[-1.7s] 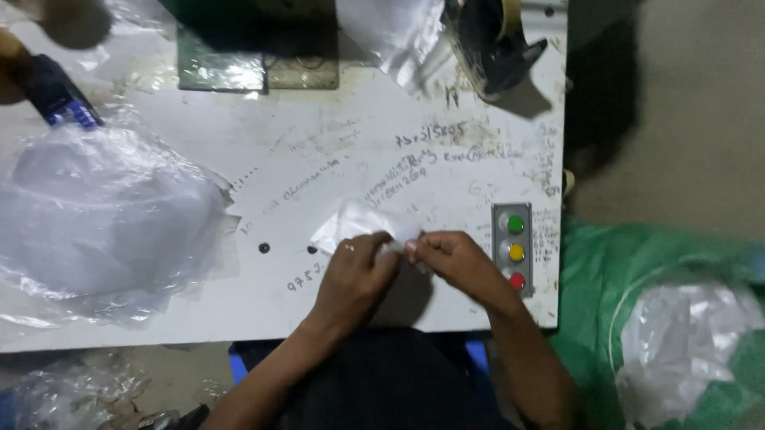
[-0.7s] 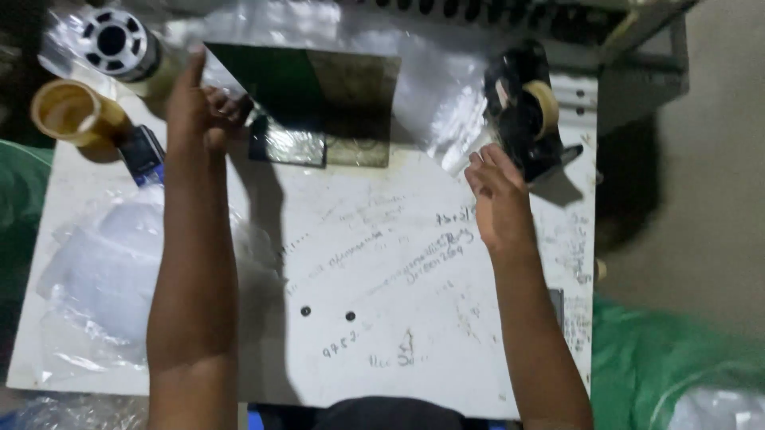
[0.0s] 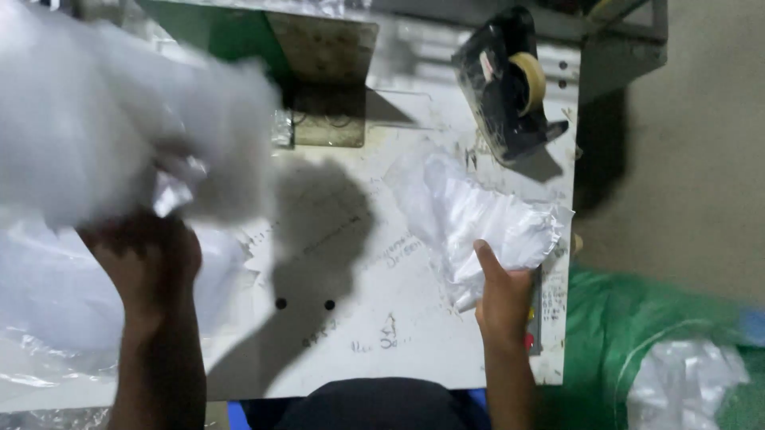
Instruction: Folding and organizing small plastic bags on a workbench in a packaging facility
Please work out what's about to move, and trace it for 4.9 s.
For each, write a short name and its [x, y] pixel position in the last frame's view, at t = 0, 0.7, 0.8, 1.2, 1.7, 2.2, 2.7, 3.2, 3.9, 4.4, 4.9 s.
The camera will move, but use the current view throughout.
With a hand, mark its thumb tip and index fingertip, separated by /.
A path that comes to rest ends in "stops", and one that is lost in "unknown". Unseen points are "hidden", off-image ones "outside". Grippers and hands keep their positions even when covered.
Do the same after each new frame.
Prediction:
stack of small clear plastic bags: [143, 119] [360, 275] [364, 273] [354, 272] [346, 249] stops
stack of small clear plastic bags: [480, 225] [464, 245] [463, 248] stops
single clear plastic bag: hidden hidden hidden hidden [299, 303] [296, 300] [293, 307] [296, 310] [278, 324] [357, 315] [376, 316]
left hand: [217, 183]/[180, 160] [337, 280]/[320, 276] [366, 285]/[340, 259] [308, 278]/[321, 275] [281, 290]/[293, 276] [303, 295]/[290, 295] [290, 300]/[289, 301] [289, 303]/[291, 305] [189, 346]/[196, 352] [275, 294]/[277, 301] [303, 291]/[302, 295]
right hand: [473, 241]/[502, 236] [478, 267]/[478, 268] [492, 269]/[493, 270] [521, 285]/[522, 285] [341, 306]/[333, 303] [334, 308]/[326, 304] [334, 310]/[326, 306] [333, 312]/[325, 305] [345, 326]/[339, 315] [411, 320]/[405, 310] [425, 327]/[430, 306]

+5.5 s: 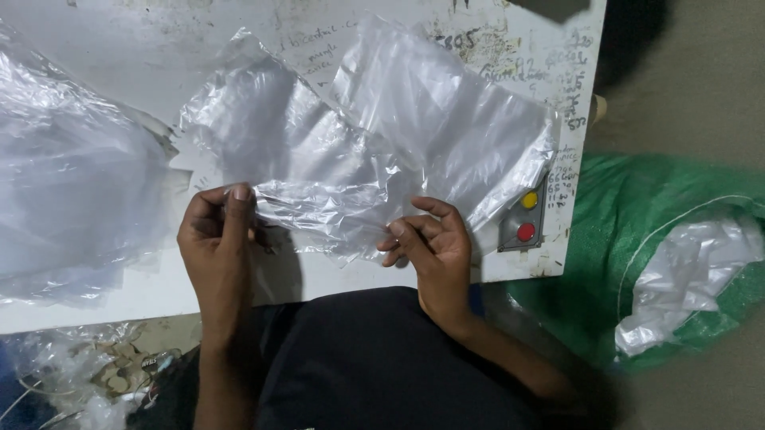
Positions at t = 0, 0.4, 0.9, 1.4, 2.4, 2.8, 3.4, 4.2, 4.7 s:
stack of small clear plastic bags: [299, 137] [299, 137] [294, 164] [310, 163] [345, 284] [315, 208] [436, 188] [379, 199] [342, 197]
single clear plastic bag: [325, 211] [335, 214] [158, 126] [158, 126] [158, 126] [158, 126] [159, 119] [239, 153] [277, 155]
left hand: [242, 187]/[247, 193] [245, 183]/[249, 187] [236, 193]/[129, 153] [295, 167]/[270, 171] [324, 285]/[288, 270] [285, 234]/[306, 235] [274, 186]/[253, 182] [222, 188]/[216, 190] unknown
right hand: [399, 225]/[415, 201] [424, 221]/[436, 205] [317, 172]/[303, 144] [311, 196]/[339, 112] [347, 303]/[329, 274] [313, 269]/[325, 202] [400, 208]/[427, 167] [397, 215]/[395, 184] [383, 213]/[373, 195]

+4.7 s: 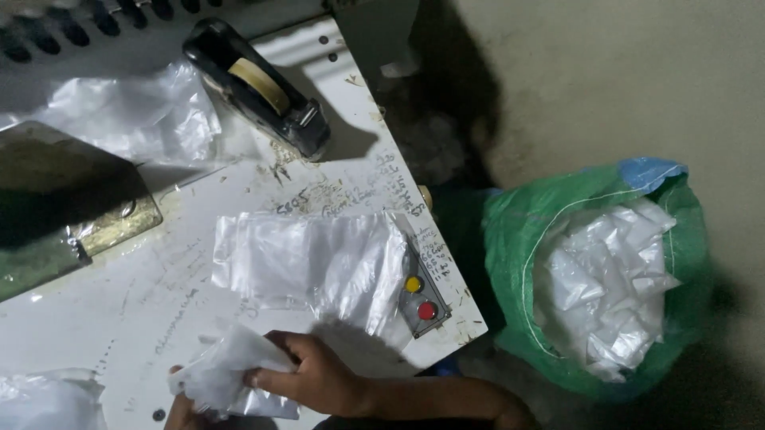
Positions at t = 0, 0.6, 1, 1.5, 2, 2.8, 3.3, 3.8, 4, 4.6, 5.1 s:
stack of small clear plastic bags: [233, 370] [253, 368] [173, 401] [149, 382] [137, 419] outside outside outside outside outside outside
single clear plastic bag: [174, 358] [209, 343] [139, 408] [127, 398] [130, 416] outside outside outside outside outside outside
right hand: [248, 379]/[243, 363] [263, 393]/[242, 358] [246, 429]/[243, 393] [227, 344]/[234, 331] [181, 388]/[155, 360] [231, 411]/[222, 387] outside/[211, 424] [228, 419]/[220, 405] [227, 423]/[232, 409] [244, 220]/[249, 213] [312, 145]/[331, 158]

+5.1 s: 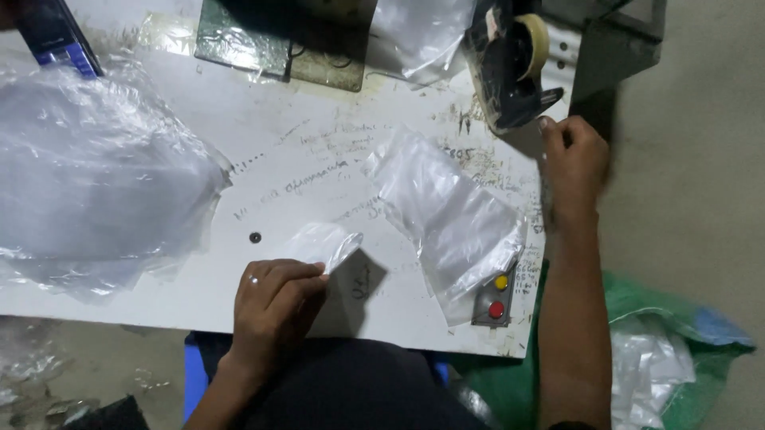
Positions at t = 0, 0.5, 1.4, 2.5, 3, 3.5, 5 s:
stack of small clear plastic bags: [320, 247] [363, 249] [634, 364] hidden hidden hidden hidden
stack of small clear plastic bags: [445, 217] [445, 217] [434, 215] [343, 318] [337, 271] [392, 250] [362, 273]
single clear plastic bag: [320, 247] [363, 249] [634, 364] hidden hidden hidden hidden
left hand: [326, 279]/[321, 283] [364, 278]/[360, 280] [420, 297]/[425, 264] [331, 335]/[293, 361] [332, 287]/[329, 288] [183, 215]/[167, 219] [344, 259]/[351, 256]
right hand: [544, 121]/[549, 141] [375, 260]/[383, 274] [479, 217]/[505, 188] [395, 307]/[399, 267] [336, 303]/[357, 263] [363, 277]/[380, 238] [352, 263]/[359, 236]

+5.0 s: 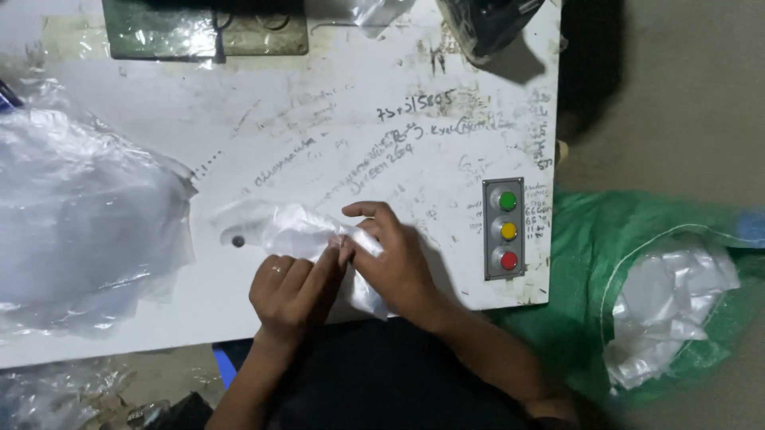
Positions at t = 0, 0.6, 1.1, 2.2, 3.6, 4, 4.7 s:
stack of small clear plastic bags: [353, 257] [358, 198] [340, 225] [457, 179] stops
single clear plastic bag: [281, 227] [346, 199] [339, 219] [457, 179] stops
stack of small clear plastic bags: [365, 12] [365, 12] [365, 12] [365, 12] [372, 348] [366, 337] [418, 273]
left hand: [326, 249]/[334, 244] [365, 238]/[360, 230] [327, 206]/[329, 173] outside [336, 362]/[339, 306] [322, 342]/[303, 367] [338, 368]/[352, 348]
right hand: [338, 250]/[341, 219] [424, 191]/[406, 186] [357, 196]/[345, 180] outside [410, 391]/[418, 383] [367, 395]/[349, 339] [379, 308]/[384, 273]

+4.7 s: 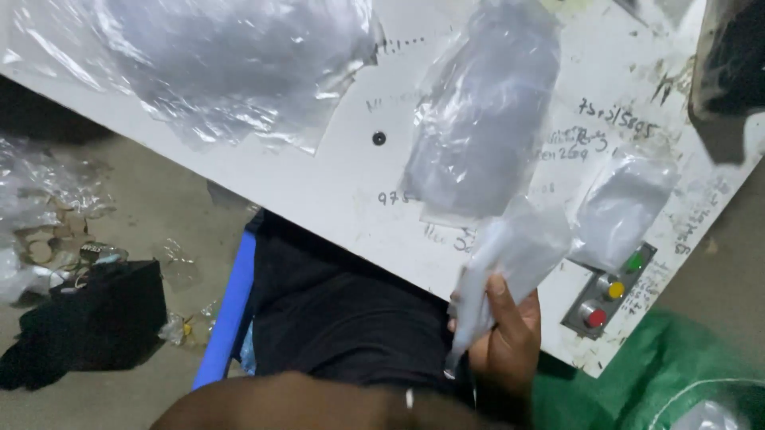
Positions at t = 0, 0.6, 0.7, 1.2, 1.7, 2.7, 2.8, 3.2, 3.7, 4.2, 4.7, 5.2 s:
stack of small clear plastic bags: [508, 272] [539, 285] [543, 285] [431, 261] [409, 272] [391, 228] [372, 253] [362, 258] [355, 268] [370, 255] [358, 276] [351, 287]
single clear plastic bag: hidden hidden [332, 100] [378, 250] [352, 212] [385, 209] [367, 236] [356, 247] [353, 261] [370, 249] [357, 270] [353, 287]
left hand: [457, 313]/[483, 302] [336, 102]/[308, 106] [336, 117]/[321, 123] [377, 204]/[397, 226] [408, 261]/[401, 254] [378, 237]/[381, 203] [359, 217]/[365, 190] [342, 226]/[347, 224] [334, 225]/[334, 226] [352, 228]/[361, 224] [347, 239]/[341, 233] [340, 265]/[336, 259]
right hand: [495, 281]/[501, 252] [531, 294]/[567, 265] [536, 294]/[572, 266] [421, 277]/[432, 254] [412, 273]/[421, 231] [392, 239]/[403, 216] [382, 233]/[384, 205] [368, 261]/[389, 210] [371, 256]/[375, 227] [372, 260]/[393, 211] [373, 253]/[373, 234] [425, 236]/[429, 217]

